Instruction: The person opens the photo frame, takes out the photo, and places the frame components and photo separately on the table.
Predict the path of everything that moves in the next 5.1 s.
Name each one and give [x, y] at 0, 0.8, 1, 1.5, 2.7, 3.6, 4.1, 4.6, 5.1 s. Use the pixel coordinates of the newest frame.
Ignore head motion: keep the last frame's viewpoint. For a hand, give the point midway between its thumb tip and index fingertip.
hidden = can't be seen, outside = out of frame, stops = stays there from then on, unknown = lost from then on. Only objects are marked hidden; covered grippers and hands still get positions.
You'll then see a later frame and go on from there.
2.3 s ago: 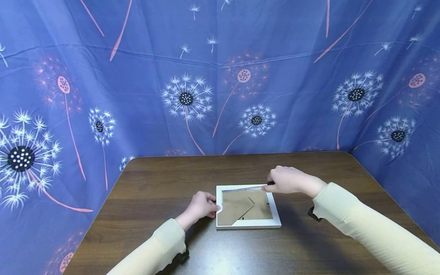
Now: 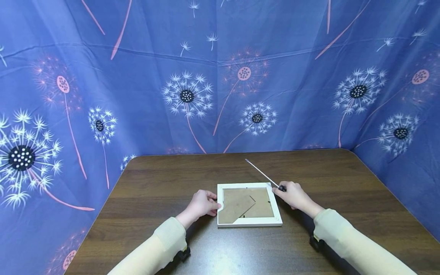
long screwdriver with black handle: [270, 180] [265, 172] [265, 172] [265, 171] [268, 175] [271, 178] [272, 179] [274, 182] [275, 184]
left hand: [223, 205] [224, 220] [224, 223] [225, 224] [223, 221] [221, 215] [220, 212] [220, 210] [220, 207]
right hand: [281, 193] [274, 184] [274, 185] [274, 185] [278, 189] [281, 192] [282, 194] [284, 197] [285, 199]

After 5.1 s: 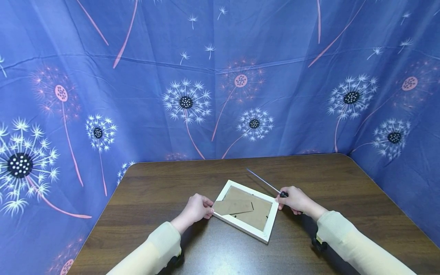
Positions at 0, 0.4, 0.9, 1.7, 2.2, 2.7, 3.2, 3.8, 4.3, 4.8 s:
long screwdriver with black handle: [272, 187] [273, 188] [274, 191] [275, 195] [274, 198] [273, 201] [271, 204] [269, 207] [266, 210] [264, 213]
left hand: [218, 211] [218, 209] [217, 207] [218, 203] [218, 200] [219, 197] [219, 194] [220, 191] [221, 189] [222, 188]
right hand: [282, 202] [284, 204] [285, 207] [285, 212] [285, 215] [284, 218] [283, 222] [281, 224] [279, 228] [276, 230]

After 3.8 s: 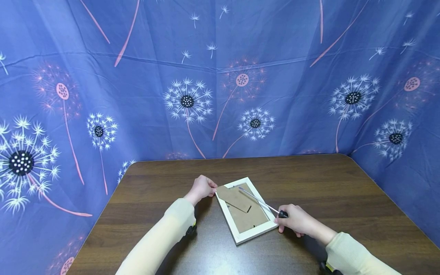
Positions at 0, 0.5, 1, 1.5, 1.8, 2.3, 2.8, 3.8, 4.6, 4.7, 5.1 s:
long screwdriver with black handle: [269, 207] [267, 210] [264, 212] [261, 215] [260, 216] [259, 216] [260, 217] [261, 202] [258, 198] stops
left hand: [220, 191] [221, 189] [223, 187] [224, 185] [224, 185] [225, 185] [223, 186] [224, 218] [227, 223] stops
right hand: [282, 224] [279, 228] [277, 230] [274, 233] [273, 234] [272, 234] [273, 234] [278, 209] [275, 205] stops

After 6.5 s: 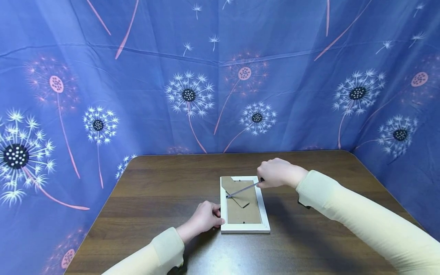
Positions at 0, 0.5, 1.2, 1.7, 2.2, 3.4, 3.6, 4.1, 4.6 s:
long screwdriver with black handle: [252, 186] [243, 181] [227, 182] [228, 185] [241, 183] [268, 175] [267, 170] [253, 162] [249, 166]
left hand: [229, 220] [228, 223] [228, 223] [229, 220] [229, 218] [227, 219] [228, 223] [228, 228] [228, 230]
right hand: [268, 187] [255, 179] [231, 175] [230, 174] [252, 182] [279, 191] [275, 185] [262, 175] [257, 178]

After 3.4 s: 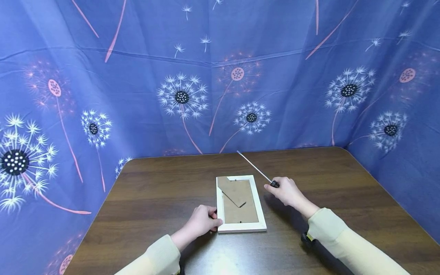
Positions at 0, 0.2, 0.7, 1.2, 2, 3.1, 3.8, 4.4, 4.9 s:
long screwdriver with black handle: [263, 175] [262, 169] [249, 162] [245, 166] [247, 167] [249, 168] [252, 169] [254, 170] [256, 171]
left hand: [224, 220] [225, 224] [225, 229] [225, 231] [226, 231] [226, 231] [224, 228] [221, 226] [219, 224]
right hand: [275, 190] [271, 184] [257, 174] [253, 178] [254, 179] [258, 181] [260, 182] [263, 183] [265, 186]

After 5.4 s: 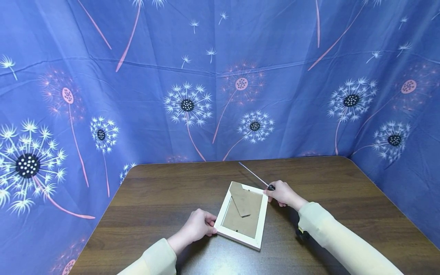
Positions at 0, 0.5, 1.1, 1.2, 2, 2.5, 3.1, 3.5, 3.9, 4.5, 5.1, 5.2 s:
long screwdriver with black handle: [261, 180] [263, 182] [265, 185] [266, 186] [270, 190] [271, 193] [273, 195] [272, 197] [271, 200] [271, 203] [270, 205] [270, 206]
left hand: [221, 230] [219, 228] [218, 226] [218, 226] [217, 222] [216, 219] [216, 215] [215, 212] [216, 209] [216, 204] [216, 201] [217, 200]
right hand: [271, 195] [273, 197] [275, 200] [276, 201] [279, 206] [281, 209] [282, 212] [283, 215] [282, 217] [282, 220] [281, 224] [281, 224]

